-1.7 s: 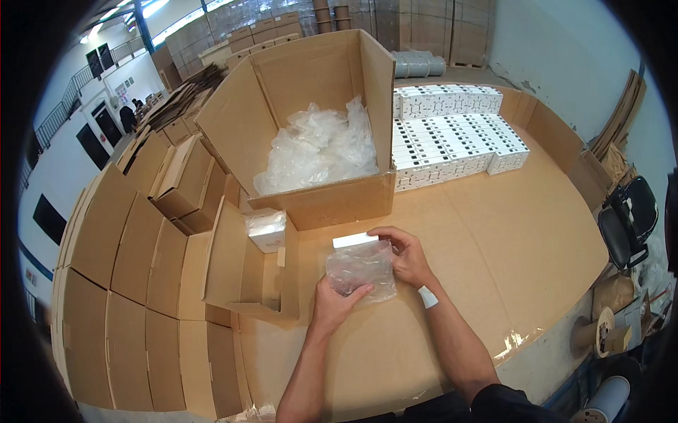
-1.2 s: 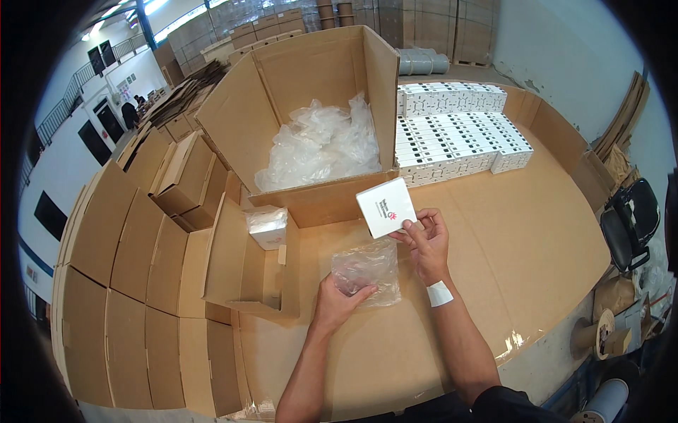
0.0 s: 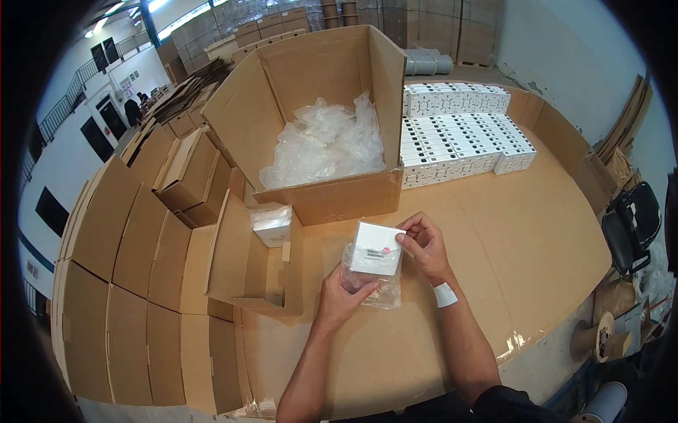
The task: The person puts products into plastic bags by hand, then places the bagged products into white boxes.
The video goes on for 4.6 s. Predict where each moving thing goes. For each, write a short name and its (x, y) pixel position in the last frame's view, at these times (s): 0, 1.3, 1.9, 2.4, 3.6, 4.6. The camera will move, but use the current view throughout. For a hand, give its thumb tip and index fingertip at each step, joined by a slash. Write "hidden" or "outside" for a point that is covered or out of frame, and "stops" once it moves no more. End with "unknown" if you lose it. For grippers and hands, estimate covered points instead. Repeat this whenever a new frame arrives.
white square device with red logo: (377, 250) (360, 270) (363, 264) stops
clear plastic bag: (372, 278) (358, 269) (361, 262) (360, 265) (357, 266) (363, 267)
left hand: (381, 283)/(369, 262) (330, 254)/(346, 246) (329, 256)/(346, 245) (357, 262)/(354, 254) (351, 258)/(339, 253) (361, 271)/(357, 261)
right hand: (401, 235)/(407, 228) (379, 258)/(380, 250) (384, 246)/(384, 222) (379, 258)/(375, 250) (380, 264)/(374, 254) (379, 265)/(376, 254)

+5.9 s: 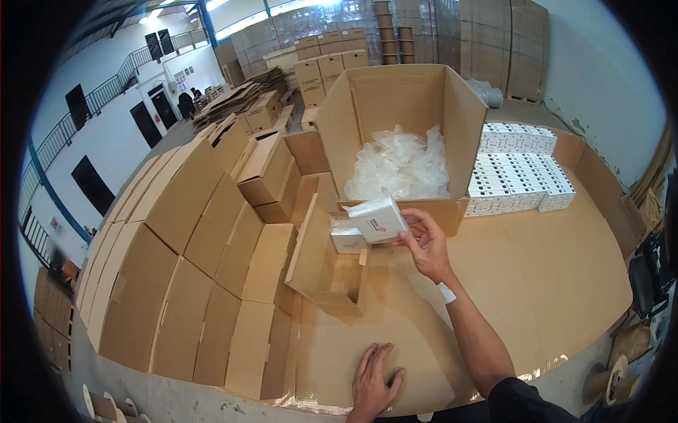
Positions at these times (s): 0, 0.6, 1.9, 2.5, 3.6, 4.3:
white square device with red logo: (378, 221) (352, 235) (348, 246) (341, 244) stops
clear plastic bag: (375, 218) (349, 232) (348, 242) (341, 240) stops
white square device with red logo: hidden hidden hidden hidden (490, 145) (506, 213)
left hand: (405, 369)/(393, 347) (403, 364)/(394, 344) (425, 321)/(413, 301) (425, 279)/(415, 262) stops
right hand: (404, 234)/(404, 212) (377, 236)/(363, 226) (378, 250)/(375, 231) (493, 182)/(492, 176) (493, 152)/(492, 141) (507, 228)/(510, 215)

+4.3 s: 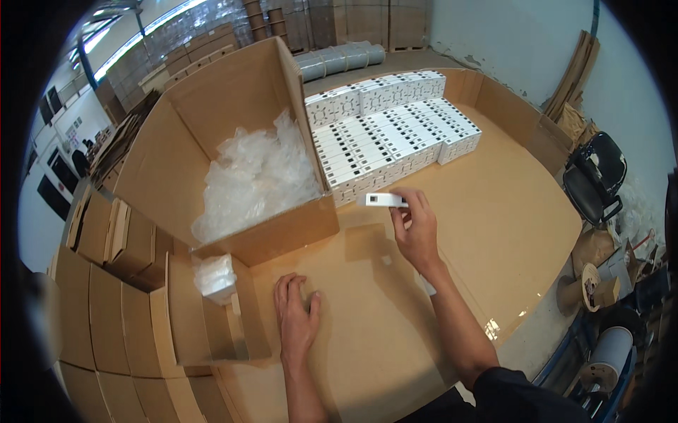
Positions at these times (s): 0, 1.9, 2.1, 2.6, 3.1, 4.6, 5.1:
white square device with red logo: (385, 200) (311, 278) stops
clear plastic bag: hidden hidden hidden hidden (254, 178) (335, 304) (337, 294)
left hand: (319, 296)/(306, 279) (305, 293)/(295, 275) (287, 291)/(273, 272) (259, 217)/(256, 212) (256, 167)/(256, 170) (328, 302)/(319, 295) (321, 309)/(312, 297)
right hand: (398, 208)/(396, 192) (345, 280)/(335, 254) (353, 275)/(340, 247) (352, 276)/(341, 253) (351, 274)/(341, 253) (335, 295)/(335, 291) (351, 264)/(354, 282)

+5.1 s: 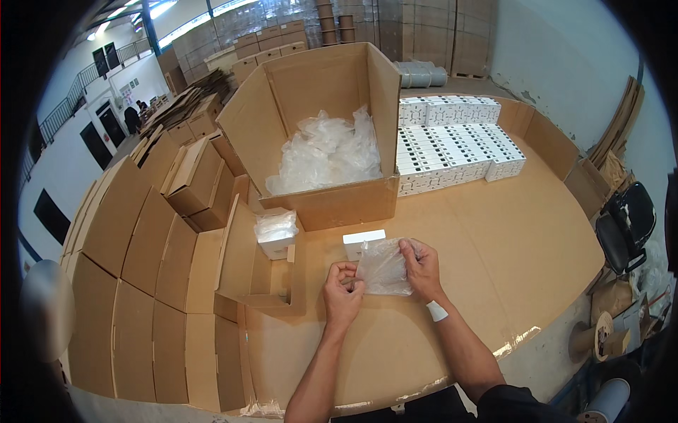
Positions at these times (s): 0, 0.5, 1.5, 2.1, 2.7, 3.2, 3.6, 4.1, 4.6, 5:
clear plastic bag: (382, 268) (380, 282) (378, 286) (368, 270) (368, 287) (368, 288) (369, 288) (370, 289) (371, 288) (365, 280)
left hand: (364, 280)/(358, 267) (353, 265)/(353, 270) (344, 265)/(339, 266) (348, 270)/(344, 274) (353, 270)/(351, 269) stops
right hand: (402, 241)/(401, 258) (387, 256)/(387, 270) (387, 265)/(391, 276) (404, 251)/(401, 248) (380, 277)/(372, 272) (390, 264)/(386, 264) (389, 271)/(388, 264) (385, 273)/(385, 267) (398, 259)/(406, 259) (380, 264)/(380, 269)

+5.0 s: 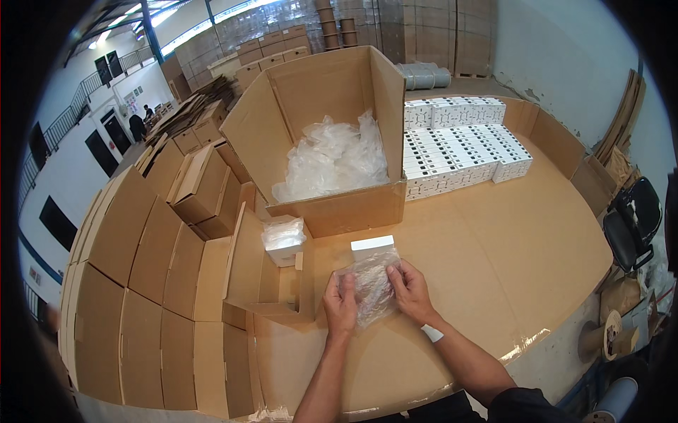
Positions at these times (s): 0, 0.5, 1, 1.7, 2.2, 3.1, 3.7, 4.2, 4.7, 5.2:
white square device with red logo: (373, 250) (373, 250) (373, 250) (373, 250) (373, 250) (388, 226) (381, 255) (374, 264) (364, 267) (365, 276)
clear plastic bag: (373, 286) (382, 295) (379, 296) (379, 300) (374, 285) (374, 286) (376, 292) (374, 293) (367, 290) (367, 291)
left hand: (359, 275)/(357, 275) (390, 290)/(373, 274) (383, 288)/(367, 276) (386, 291)/(372, 275) (381, 290)/(368, 278) (381, 292)/(368, 279) (383, 289)/(370, 278) (378, 284)/(369, 273) (351, 272)/(356, 272) (336, 271)/(348, 260)
right hand: (388, 270)/(387, 274) (391, 278)/(392, 264) (394, 284)/(395, 278) (379, 288)/(381, 285) (395, 249)/(394, 232) (411, 235)/(418, 229) (403, 246)/(407, 236) (390, 251)/(393, 240) (380, 276)/(373, 245) (380, 273)/(372, 253)

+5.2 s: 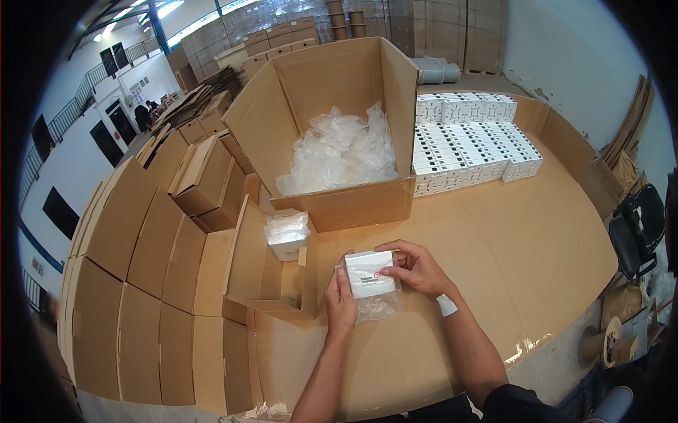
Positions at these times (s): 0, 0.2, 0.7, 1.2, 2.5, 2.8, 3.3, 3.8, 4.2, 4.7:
clear plastic bag: (372, 289) (375, 287) (374, 283) (374, 279) (369, 273) stops
left hand: (341, 267)/(353, 255) (343, 267)/(357, 254) (343, 268)/(359, 254) (342, 272)/(359, 258) (366, 271)/(361, 263) (361, 269)/(359, 266) (353, 263)/(349, 266) (355, 263)/(346, 261) (356, 268)/(335, 258) (371, 278)/(372, 267)
right hand: (387, 271)/(379, 250) (389, 269)/(382, 260) (392, 261)/(387, 262) (395, 261)/(389, 254) (390, 268)/(386, 262) (387, 270)/(386, 265) (391, 261)/(393, 258) (387, 278)/(380, 266) stops

